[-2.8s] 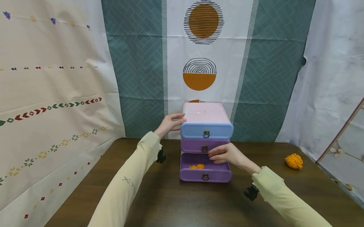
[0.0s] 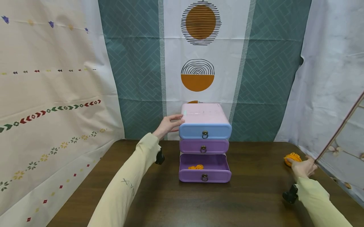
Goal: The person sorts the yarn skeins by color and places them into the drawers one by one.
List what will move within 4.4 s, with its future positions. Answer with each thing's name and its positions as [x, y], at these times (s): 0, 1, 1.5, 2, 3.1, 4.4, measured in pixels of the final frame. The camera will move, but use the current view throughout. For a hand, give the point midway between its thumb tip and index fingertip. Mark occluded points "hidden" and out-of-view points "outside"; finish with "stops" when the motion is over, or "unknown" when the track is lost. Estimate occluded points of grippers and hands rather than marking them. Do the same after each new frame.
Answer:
large orange yarn ball: [292, 159] [293, 159] [292, 160] [292, 161] hidden [238, 158]

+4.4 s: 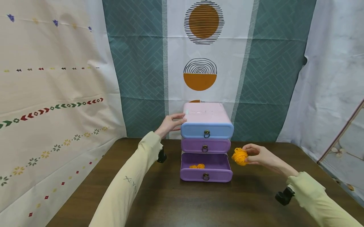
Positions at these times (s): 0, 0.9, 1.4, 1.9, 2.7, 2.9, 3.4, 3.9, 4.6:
large orange yarn ball: [240, 156] [223, 159] [220, 160] [214, 166] stops
right hand: [242, 156] [227, 157] [224, 159] [226, 157] [223, 158] [220, 162] [215, 169] [212, 175] [209, 179]

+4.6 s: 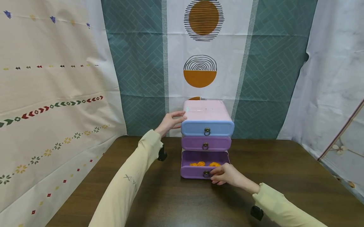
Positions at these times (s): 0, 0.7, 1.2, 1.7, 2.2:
purple drawer with ring pull: [206, 168] [207, 167] [207, 166] [205, 161] [205, 158]
right hand: [209, 177] [207, 178] [207, 175] [206, 169] [206, 164]

